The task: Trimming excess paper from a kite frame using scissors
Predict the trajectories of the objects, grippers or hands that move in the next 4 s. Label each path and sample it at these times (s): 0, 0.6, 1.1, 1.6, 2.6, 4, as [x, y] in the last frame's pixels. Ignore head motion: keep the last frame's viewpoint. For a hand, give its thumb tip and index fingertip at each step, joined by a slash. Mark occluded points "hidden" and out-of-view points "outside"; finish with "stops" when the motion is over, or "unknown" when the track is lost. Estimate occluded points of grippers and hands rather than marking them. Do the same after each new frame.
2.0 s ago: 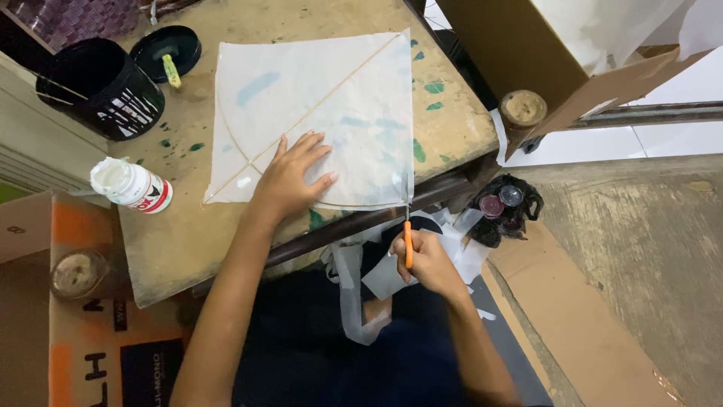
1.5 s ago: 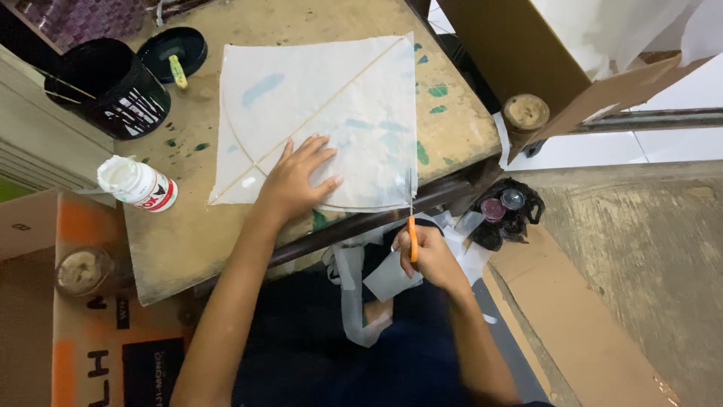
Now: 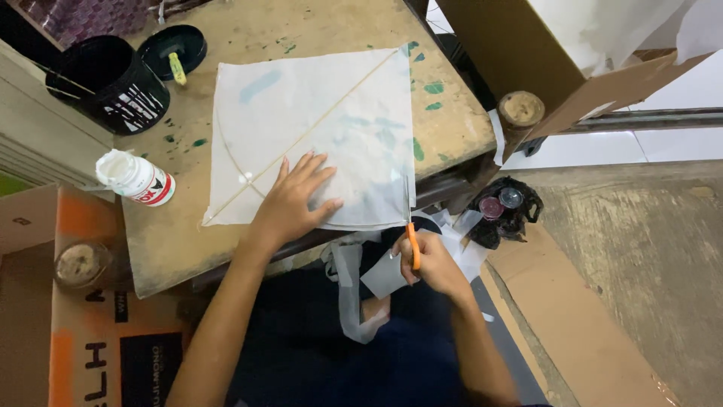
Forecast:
white paper kite with bamboo frame: [313, 140] [311, 140] [310, 144] [311, 144] [308, 159] [305, 159]
left hand: [341, 205]/[336, 172] [349, 181]/[341, 150] [351, 193]/[343, 158] [352, 193]/[342, 156] [352, 204]/[344, 167] [345, 191]/[335, 158]

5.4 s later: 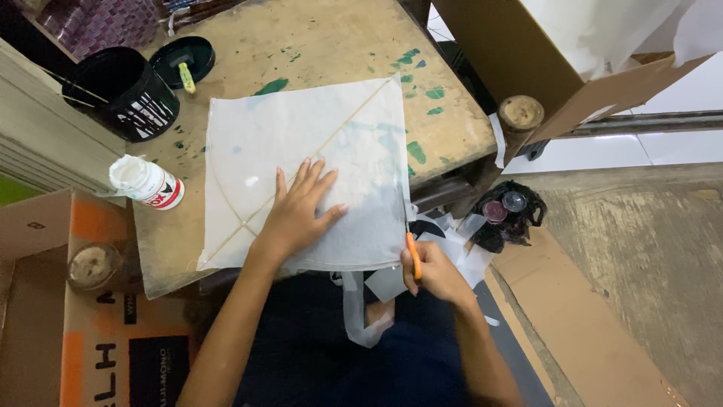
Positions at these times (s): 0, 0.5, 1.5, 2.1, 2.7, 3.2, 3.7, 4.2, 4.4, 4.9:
white paper kite with bamboo frame: [305, 175] [305, 180] [305, 186] [305, 187] [304, 196] stops
orange-handled scissors: [409, 235] [409, 234] [409, 233] [411, 232] [411, 231] [409, 233] [409, 227] [409, 225] [407, 219] [408, 216]
left hand: [348, 205]/[337, 173] [348, 213]/[338, 179] [350, 226]/[339, 184] [366, 190]/[360, 154] [369, 204]/[359, 166] [368, 200]/[360, 168] [362, 202]/[358, 171] stops
right hand: [397, 255]/[408, 272] [397, 255]/[410, 270] [396, 250]/[406, 269] [397, 251]/[406, 271] [398, 252]/[408, 267] [395, 252]/[409, 266] [396, 246]/[410, 258] [395, 246]/[409, 256] [395, 238]/[408, 253] [394, 233]/[410, 250]

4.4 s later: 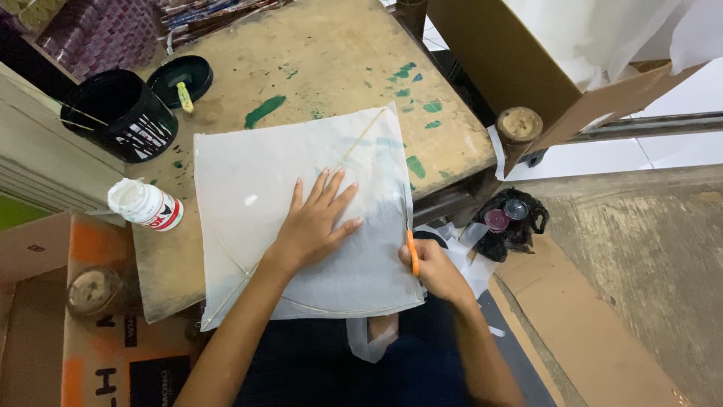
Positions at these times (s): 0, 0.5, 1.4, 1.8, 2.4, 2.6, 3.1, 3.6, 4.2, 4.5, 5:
white paper kite with bamboo frame: [303, 213] [303, 214] [304, 231] [307, 239] [303, 234] [304, 237] [302, 240] [302, 247] [304, 256] [303, 257] [305, 262]
left hand: [363, 218]/[358, 186] [363, 220]/[357, 188] [362, 238]/[359, 202] [369, 236]/[365, 198] [370, 226]/[368, 196] [369, 230]/[369, 198] [369, 235]/[369, 202] [370, 241]/[370, 206] [371, 251]/[369, 214] [371, 254]/[369, 217] [371, 259]/[369, 222]

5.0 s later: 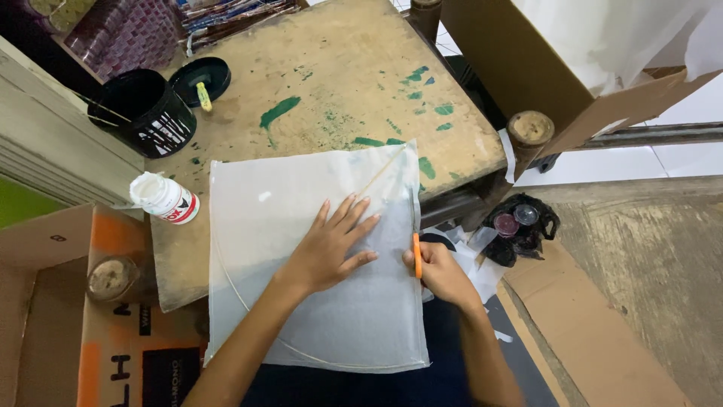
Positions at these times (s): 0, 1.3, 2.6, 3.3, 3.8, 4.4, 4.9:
white paper kite with bamboo frame: [315, 257] [313, 257] [311, 256] [311, 262] [310, 268] [309, 270] [307, 275]
left hand: [380, 255]/[378, 220] [387, 230]/[383, 191] [387, 235]/[383, 193] [387, 241]/[382, 199] [387, 245]/[383, 203] [387, 250]/[383, 206] [387, 256]/[383, 211]

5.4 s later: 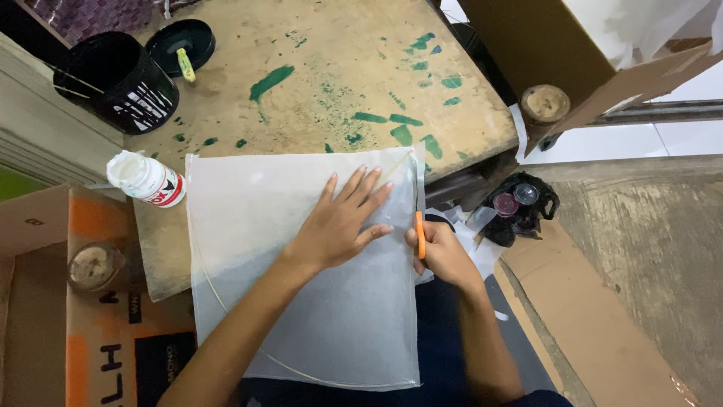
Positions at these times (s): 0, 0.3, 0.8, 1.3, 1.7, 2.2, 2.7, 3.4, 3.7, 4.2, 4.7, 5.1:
left hand: [392, 229]/[392, 187] [396, 226]/[395, 181] [395, 225]/[394, 181] [394, 225]/[394, 179] [394, 227]/[393, 180] [395, 232]/[393, 183] [396, 231]/[392, 185] [393, 228]/[393, 186] [392, 231]/[393, 190] [392, 236]/[393, 194] [390, 241]/[391, 201] [391, 245]/[390, 201]
right hand: [403, 233]/[414, 252] [401, 230]/[414, 252] [405, 232]/[416, 253] [404, 236]/[419, 253] [402, 234]/[418, 255] [399, 229]/[410, 249] [400, 228]/[411, 247] [399, 229]/[413, 248] [398, 228]/[410, 247] [399, 230]/[414, 246] [401, 225]/[411, 247] [397, 216]/[410, 247]

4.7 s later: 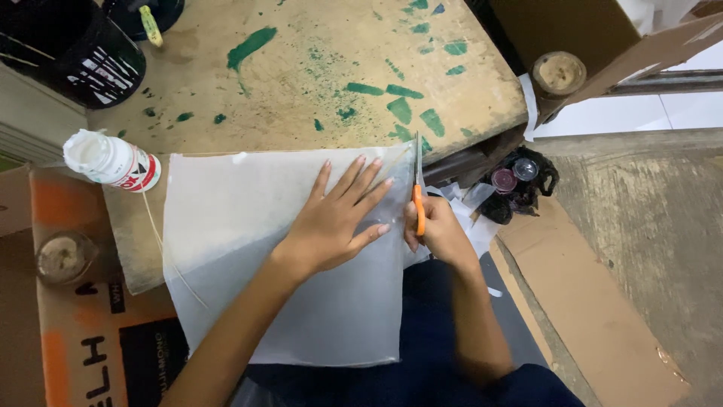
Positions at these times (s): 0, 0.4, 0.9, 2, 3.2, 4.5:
white paper kite with bamboo frame: [287, 256] [285, 250] [282, 247] [283, 241] [299, 271] [341, 131]
orange-handled scissors: [417, 189] [416, 185] [419, 179] [421, 168] [435, 82] [483, 2]
left hand: [389, 228]/[389, 184] [390, 232]/[388, 184] [388, 232]/[387, 185] [390, 230]/[388, 181] [387, 197]/[386, 158] [382, 28]/outside
right hand: [400, 208]/[410, 232] [396, 200]/[409, 233] [405, 197]/[416, 222] [408, 186]/[431, 216] [415, 121]/[417, 91] [476, 45]/[478, 7]

